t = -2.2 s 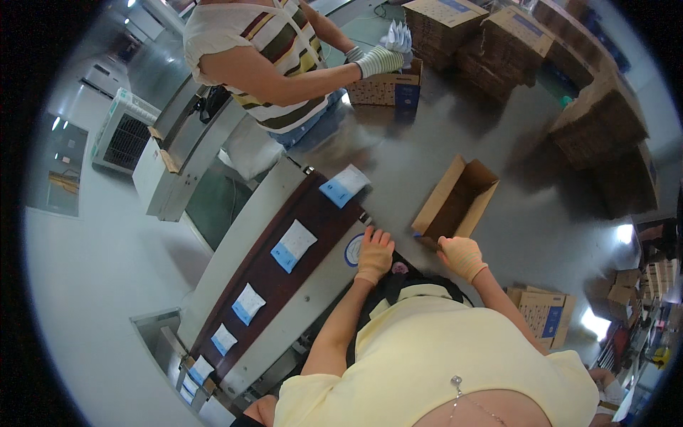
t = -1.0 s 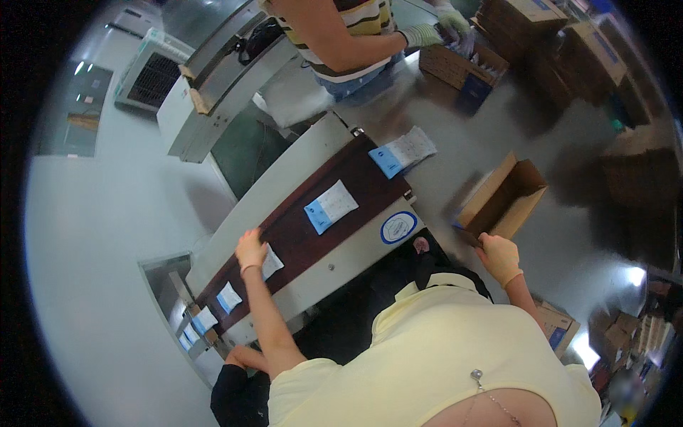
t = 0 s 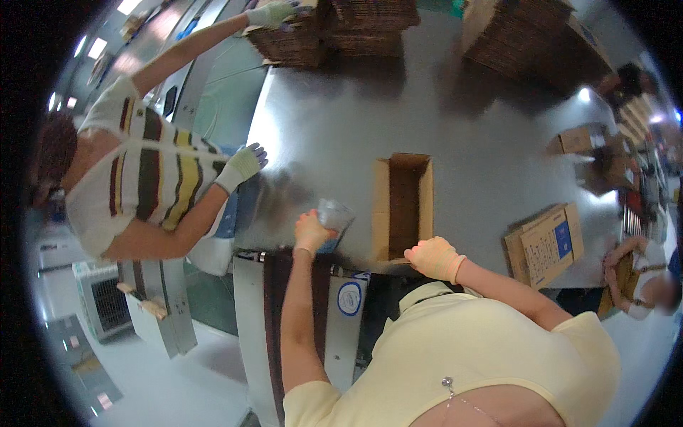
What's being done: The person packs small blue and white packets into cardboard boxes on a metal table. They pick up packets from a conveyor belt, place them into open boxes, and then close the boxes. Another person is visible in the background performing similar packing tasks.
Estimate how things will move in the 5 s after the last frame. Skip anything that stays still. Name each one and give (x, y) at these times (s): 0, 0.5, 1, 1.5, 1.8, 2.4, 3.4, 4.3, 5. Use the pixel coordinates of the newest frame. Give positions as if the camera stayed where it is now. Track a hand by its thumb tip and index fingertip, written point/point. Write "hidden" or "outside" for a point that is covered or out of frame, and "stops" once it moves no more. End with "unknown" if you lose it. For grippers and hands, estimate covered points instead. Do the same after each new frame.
brown cardboard box with blue label: (404, 208) (400, 206) (389, 194) (396, 202) (391, 208) (399, 207) (395, 215) (388, 208) (392, 210)
bunch of blue and white packets: (331, 224) (364, 224) (419, 222) (415, 237) (403, 252) stops
bunch of blue and white packets: hidden hidden hidden hidden (308, 420) (296, 367) (342, 218) (405, 217) (396, 224)
left hand: (333, 233)/(322, 215) (349, 216)/(351, 211) (396, 224)/(377, 200) (405, 210)/(404, 190) (409, 223)/(405, 223) (291, 352)/(280, 346) (343, 231)/(325, 215) (409, 208)/(401, 179) (350, 291)/(338, 282)
right hand: (419, 262)/(418, 258) (416, 260)/(414, 256) (406, 262)/(404, 257) (405, 262)/(406, 258) (410, 260)/(408, 257) (418, 259)/(416, 256) (416, 265)/(413, 262) (410, 261)/(408, 259) (418, 258)/(417, 255)

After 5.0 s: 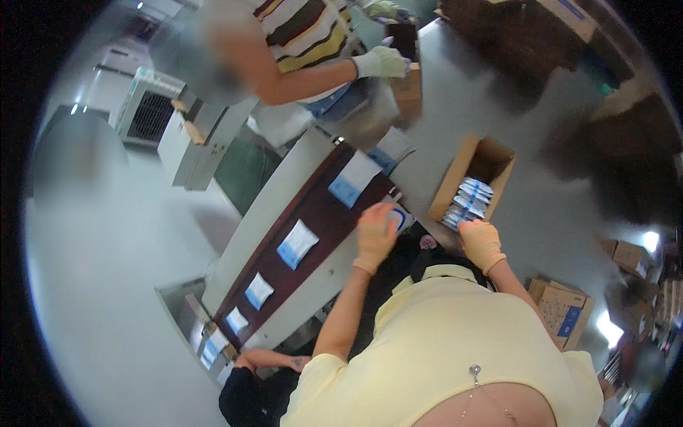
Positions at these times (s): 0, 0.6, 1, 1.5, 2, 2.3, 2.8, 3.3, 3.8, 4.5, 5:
brown cardboard box with blue label: (473, 184) (477, 171) (481, 170) (497, 174) (494, 178) (533, 181) (643, 315) stops
brown cardboard box with blue label: (562, 314) (562, 314) (562, 314) (562, 314) (562, 314) (562, 314) (562, 314) (558, 319) (568, 326) (515, 220) (493, 210)
bunch of blue and white packets: (462, 215) (462, 215) (462, 215) (462, 215) (462, 215) (491, 203) (623, 305) (623, 305) (623, 305) hidden hidden
bunch of blue and white packets: (473, 194) (473, 194) (473, 194) (473, 194) (473, 194) (505, 187) (628, 301) (628, 301) (628, 301) hidden hidden
bunch of blue and white packets: (236, 320) (296, 238) (392, 140) (444, 150) (492, 162) (529, 170) (634, 297) (634, 297) (634, 297) hidden hidden
left hand: (394, 222)/(391, 206) (289, 245)/(280, 236) (375, 148)/(364, 139) (420, 165)/(412, 144) (461, 180)/(473, 140) (436, 158)/(437, 139) (481, 217)/(489, 203) (498, 256)/(510, 251) (486, 244)/(495, 237) (489, 145)/(477, 129) (479, 191)/(471, 164)
right hand: (465, 237)/(466, 234) (464, 239)/(464, 237) (461, 241)/(460, 239) (455, 242)/(455, 241) (451, 236)/(451, 234) (474, 223)/(476, 223) (589, 308)/(598, 319) (523, 324)/(515, 343) (541, 327)/(539, 334) (552, 267)/(564, 261) (494, 260)/(506, 235)

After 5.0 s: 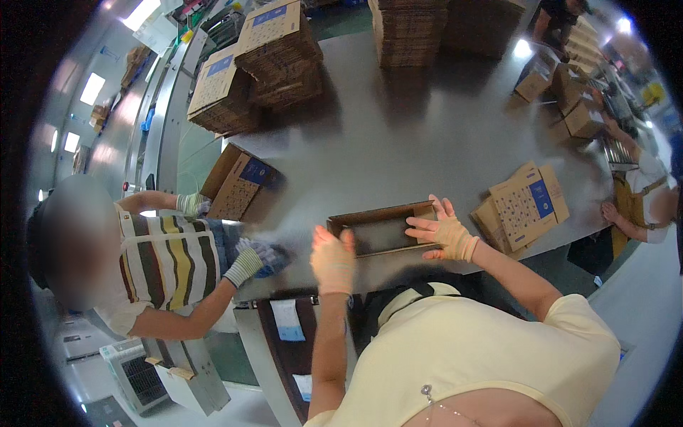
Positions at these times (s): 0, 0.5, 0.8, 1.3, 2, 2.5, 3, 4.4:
brown cardboard box with blue label: (384, 230) (387, 231) (370, 203) (365, 230) (370, 216) stops
left hand: (357, 235)/(333, 224) (382, 246)/(380, 232) (358, 223)/(355, 220) (350, 238)/(343, 238) (363, 236)/(339, 227) (354, 306)/(343, 293) (353, 300)/(343, 286) (353, 300)/(342, 287)
right hand: (425, 256)/(412, 232) (412, 235)/(409, 213) (428, 255)/(424, 223) (395, 272)/(399, 272) (406, 260)/(406, 256) (405, 256)/(404, 251) (406, 257)/(404, 250) (401, 260)/(401, 253)

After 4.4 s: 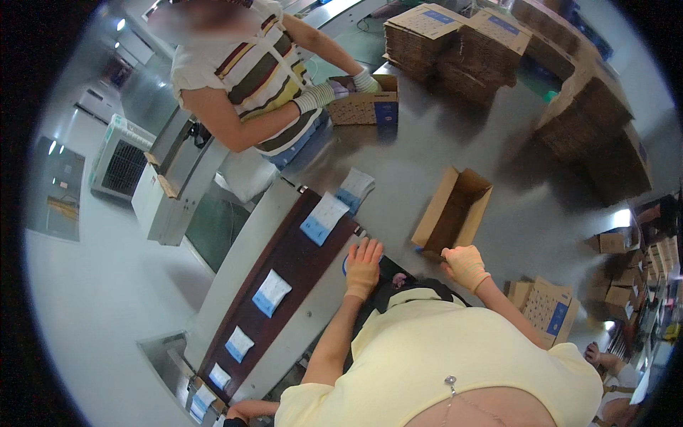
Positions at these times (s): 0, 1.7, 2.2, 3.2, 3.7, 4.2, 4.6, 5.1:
brown cardboard box with blue label: (452, 213) (445, 211) (439, 208) (437, 207) (435, 214) (431, 215) (430, 213) (421, 196)
bunch of blue and white packets: hidden hidden hidden (244, 329) (274, 287) (354, 189) (393, 206) (431, 219)
left hand: (375, 263)/(380, 245) (376, 264)/(381, 244) (377, 261)/(381, 243) (335, 275)/(330, 261) (269, 295)/(259, 290) (355, 200)/(347, 191) (384, 216)/(390, 203) (418, 231)/(417, 213)
right hand: (444, 265)/(448, 260) (441, 261)/(445, 257) (435, 259)/(437, 251) (437, 258)/(438, 254) (434, 261)/(432, 260) (430, 265)/(429, 264) (427, 263)/(426, 260) (412, 253)/(415, 255)

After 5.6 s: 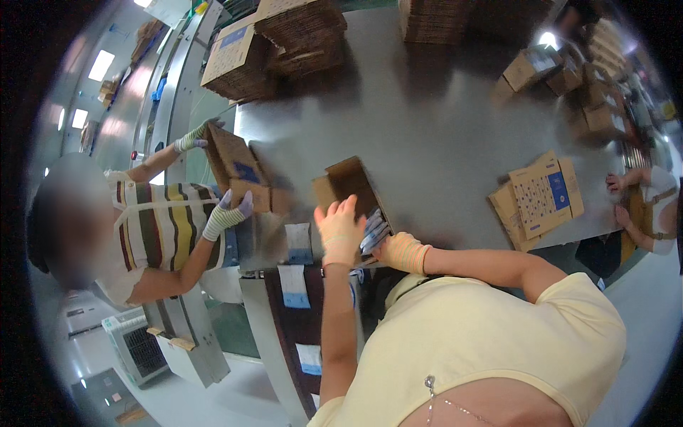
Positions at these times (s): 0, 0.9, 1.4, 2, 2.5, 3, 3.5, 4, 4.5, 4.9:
brown cardboard box with blue label: (352, 207) (370, 205) (373, 209) (370, 214) (358, 213) (357, 211) (369, 204) (370, 197) (377, 207) (373, 209)
bunch of blue and white packets: hidden (322, 385) (283, 303) (326, 227) (349, 211) (369, 208) (370, 214) stops
bunch of blue and white packets: hidden hidden hidden hidden hidden hidden (320, 423) (317, 387) (264, 294) (306, 227)
left hand: (363, 218)/(354, 196) (301, 372)/(293, 368) (277, 306)/(276, 308) (327, 239)/(311, 228) (367, 224)/(337, 198) (369, 186)/(361, 176) (379, 230)/(376, 218) (312, 383)/(302, 379) (271, 286)/(270, 286) (320, 236)/(301, 229)
right hand: (384, 256)/(382, 252) (396, 254)/(391, 251) (399, 255)/(395, 251) (399, 260)/(394, 256) (392, 263)/(390, 259) (392, 257)/(388, 253) (396, 250)/(393, 248) (397, 248)/(392, 245) (401, 252)/(394, 248) (400, 256)/(394, 252)

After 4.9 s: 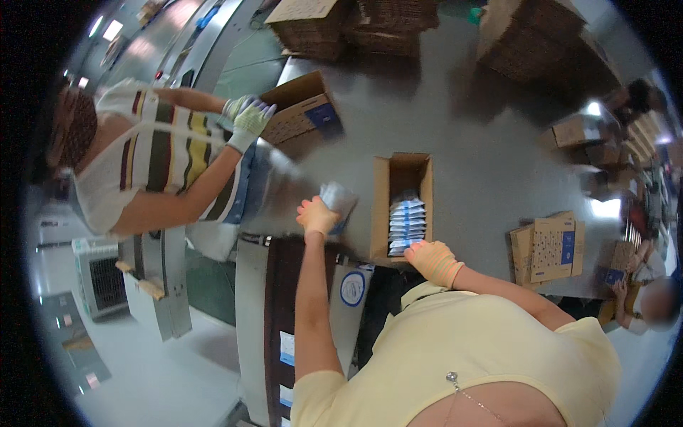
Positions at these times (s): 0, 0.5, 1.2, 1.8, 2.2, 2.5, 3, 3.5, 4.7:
brown cardboard box with blue label: (403, 208) (397, 208) (470, 174) (613, 191) stops
brown cardboard box with blue label: (556, 249) (556, 249) (556, 249) (559, 249) (553, 245) (554, 245) (538, 232) (522, 227) (432, 220)
small stack of flattened cardboard boxes: (542, 252) (542, 252) (542, 252) (542, 252) (542, 252) (542, 252) (533, 239) (523, 241) (523, 241)
bunch of blue and white packets: (406, 239) (406, 239) (472, 200) (618, 199) (618, 199) (618, 199) (618, 199) (618, 199) hidden
bunch of blue and white packets: (407, 213) (407, 213) (483, 180) (621, 189) (621, 189) (621, 189) (621, 189) (621, 189) hidden
bunch of blue and white packets: (336, 205) (385, 179) (501, 161) (623, 178) (623, 178) (623, 178) (623, 178) (623, 178) hidden
left hand: (337, 217)/(319, 204) (377, 188)/(356, 155) (354, 216)/(344, 200) (414, 234)/(412, 217) (409, 229)/(408, 211) (412, 243)/(411, 226) (427, 249)/(425, 234) (488, 258)/(485, 248) (417, 228)/(403, 210)
right hand: (419, 262)/(414, 257) (412, 265)/(407, 258) (463, 221)/(463, 219) (554, 260)/(560, 277) (549, 259)/(546, 276) (550, 256)/(554, 274) (515, 250)/(534, 233) (511, 269)/(527, 271) (457, 254)/(451, 237)

